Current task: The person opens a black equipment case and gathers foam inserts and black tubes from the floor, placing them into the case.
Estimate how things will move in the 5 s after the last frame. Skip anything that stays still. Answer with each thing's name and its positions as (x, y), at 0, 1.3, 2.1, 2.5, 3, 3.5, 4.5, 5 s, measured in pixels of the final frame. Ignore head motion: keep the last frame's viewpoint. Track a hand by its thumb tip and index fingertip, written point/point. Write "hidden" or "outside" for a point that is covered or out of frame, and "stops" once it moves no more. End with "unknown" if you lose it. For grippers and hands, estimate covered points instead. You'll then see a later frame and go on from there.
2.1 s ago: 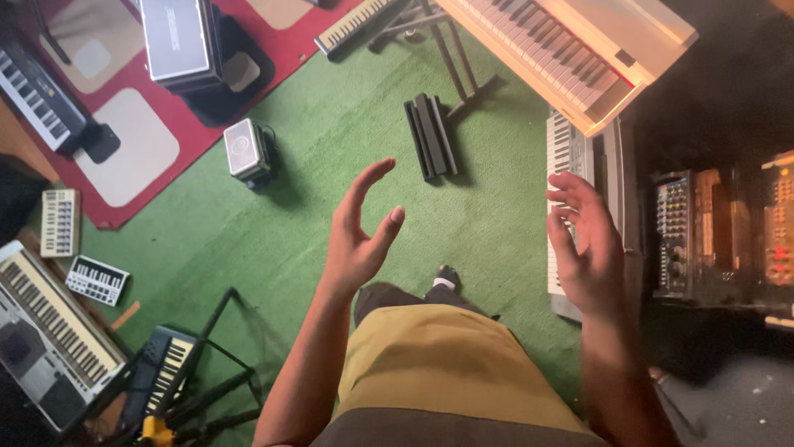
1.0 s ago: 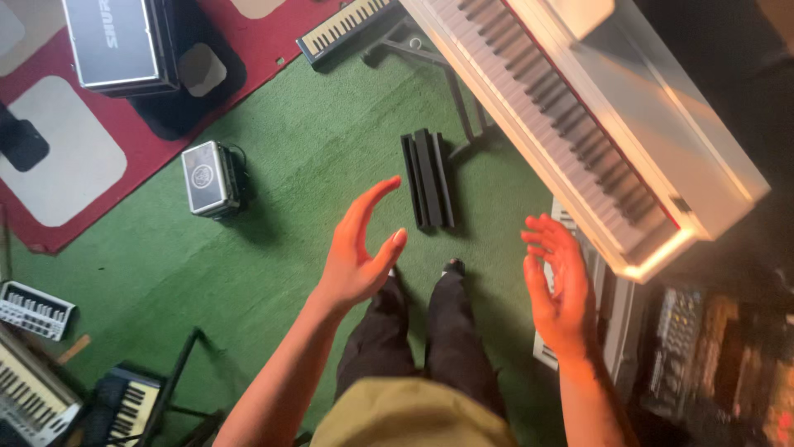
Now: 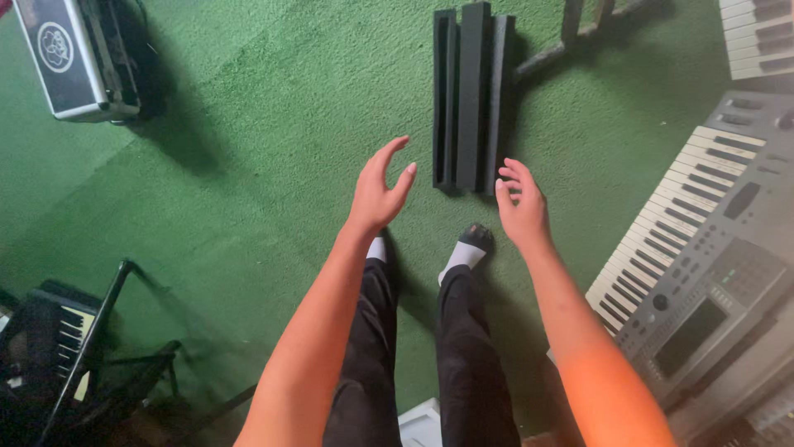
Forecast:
black foam inserts: (471, 99) (467, 66) (452, 68) (449, 95) (431, 277) outside outside outside
left hand: (414, 168)/(404, 137) (444, 126)/(435, 111) (452, 118)/(427, 106) (437, 131)/(418, 114) (415, 307)/(378, 251) outside outside outside
right hand: (500, 183)/(509, 159) (454, 125)/(464, 125) (471, 111)/(497, 93) (469, 137)/(482, 129) (458, 327)/(494, 277) outside outside outside

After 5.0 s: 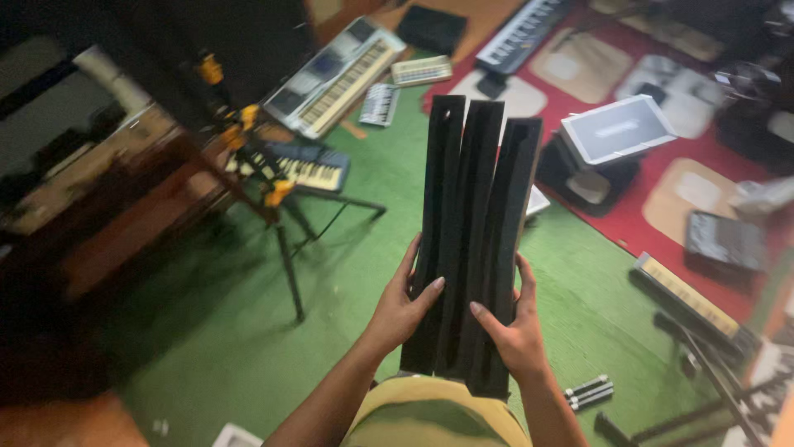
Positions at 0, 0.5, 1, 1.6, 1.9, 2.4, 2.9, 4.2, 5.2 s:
black foam inserts: (470, 245) (319, 245) (184, 356) outside outside outside outside outside outside
left hand: (441, 283)/(417, 233) (319, 305)/(270, 276) (230, 417)/(151, 418) outside outside outside outside outside outside
right hand: (476, 306)/(516, 253) (366, 293)/(372, 227) (264, 384)/(245, 310) outside outside outside outside outside outside

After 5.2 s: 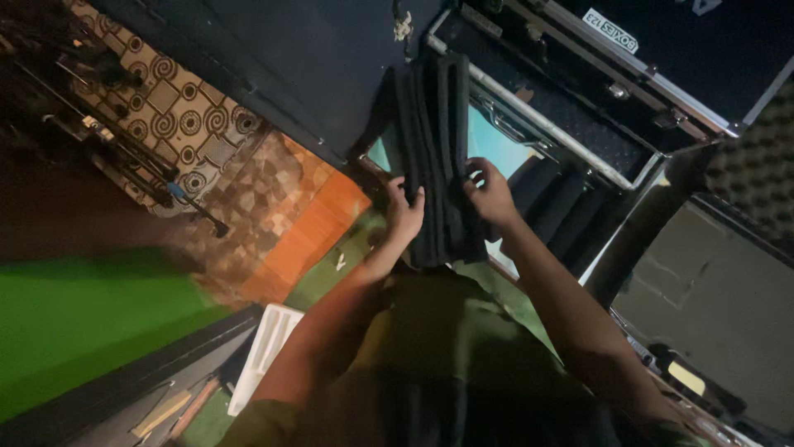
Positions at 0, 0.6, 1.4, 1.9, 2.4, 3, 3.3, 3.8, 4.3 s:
black foam inserts: (435, 161) (440, 165) (440, 169) (442, 170) (450, 182) stops
left hand: (422, 187)/(405, 174) (426, 186)/(408, 183) (426, 189)/(413, 179) (424, 188)/(402, 168) (474, 144)/(458, 84) (487, 103)/(505, 34) (447, 122)/(475, 69) (438, 150)/(467, 123) (480, 244)/(520, 227)
right hand: (465, 182)/(466, 162) (465, 177)/(471, 170) (476, 175)/(481, 155) (477, 180)/(488, 151) (551, 156)/(581, 111) (617, 204)/(650, 171) (569, 246)/(600, 224) (515, 326)/(547, 312) outside/(544, 445)

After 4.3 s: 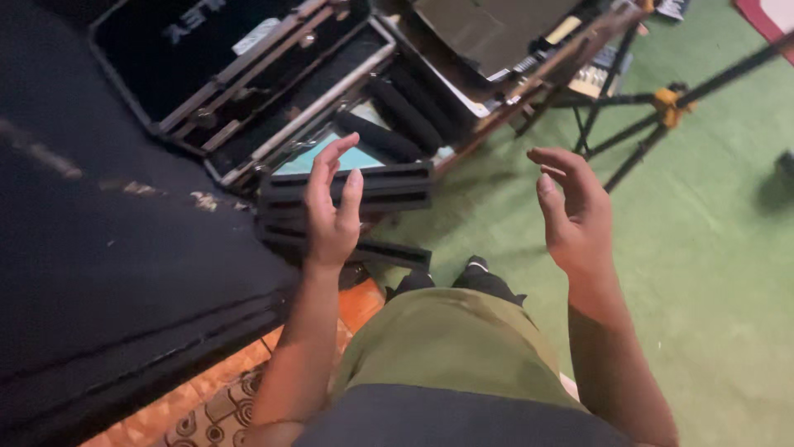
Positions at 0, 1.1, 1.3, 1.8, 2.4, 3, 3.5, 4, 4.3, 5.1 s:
left hand: (356, 173)/(349, 139) (763, 191)/(787, 166) outside outside outside outside outside outside outside outside
right hand: (544, 182)/(540, 154) outside outside outside outside outside outside outside outside outside

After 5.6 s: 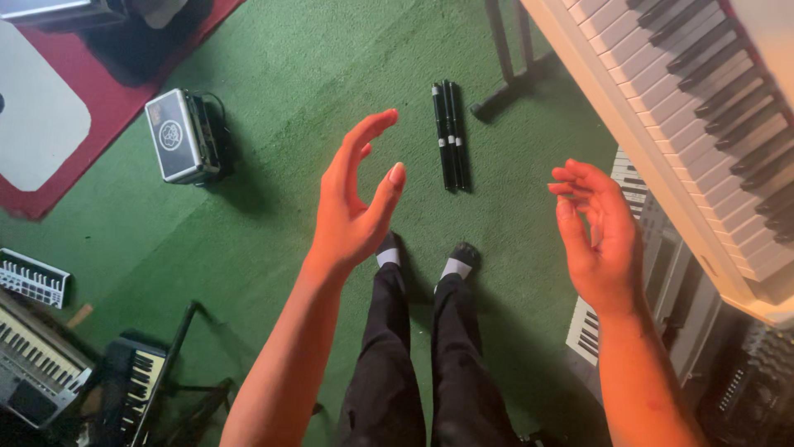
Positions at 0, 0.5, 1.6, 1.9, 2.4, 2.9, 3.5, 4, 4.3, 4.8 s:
black tubes with silver bands: (449, 137) (449, 137) (442, 114) (442, 111) (432, 114) (420, 165) (387, 194) (270, 399) outside outside
left hand: (403, 170)/(386, 115) (397, 123)/(390, 108) (443, 134)/(436, 136) (442, 129)/(441, 137) (433, 136)/(434, 141) (428, 194)/(420, 178) (416, 269)/(397, 235) outside/(286, 424) outside outside
right hand: (562, 204)/(569, 167) (478, 131)/(481, 112) (447, 136)/(457, 137) (447, 131)/(454, 137) (442, 144)/(444, 148) (417, 178)/(416, 165) (443, 242)/(429, 215) (337, 433)/(327, 408) outside outside

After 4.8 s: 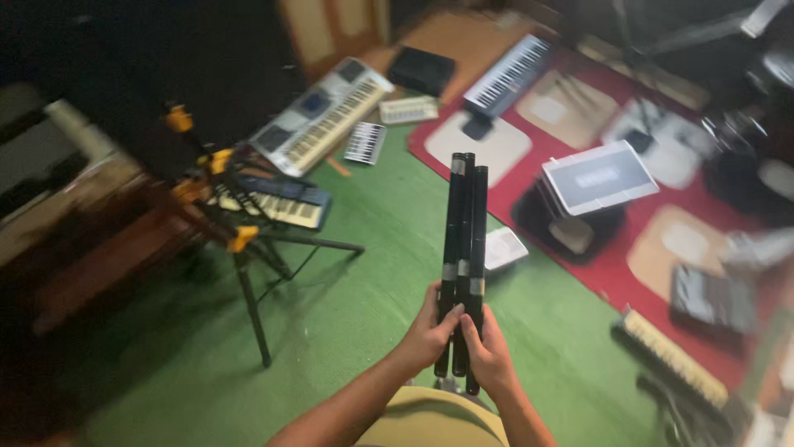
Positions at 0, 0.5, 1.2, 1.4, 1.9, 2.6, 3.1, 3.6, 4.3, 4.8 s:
black tubes with silver bands: (463, 271) (353, 298) outside outside outside outside outside outside outside outside
left hand: (461, 306)/(457, 284) (374, 344)/(362, 318) outside outside outside outside outside outside outside outside
right hand: (465, 315)/(459, 305) (386, 359)/(380, 334) outside outside outside outside outside outside outside outside

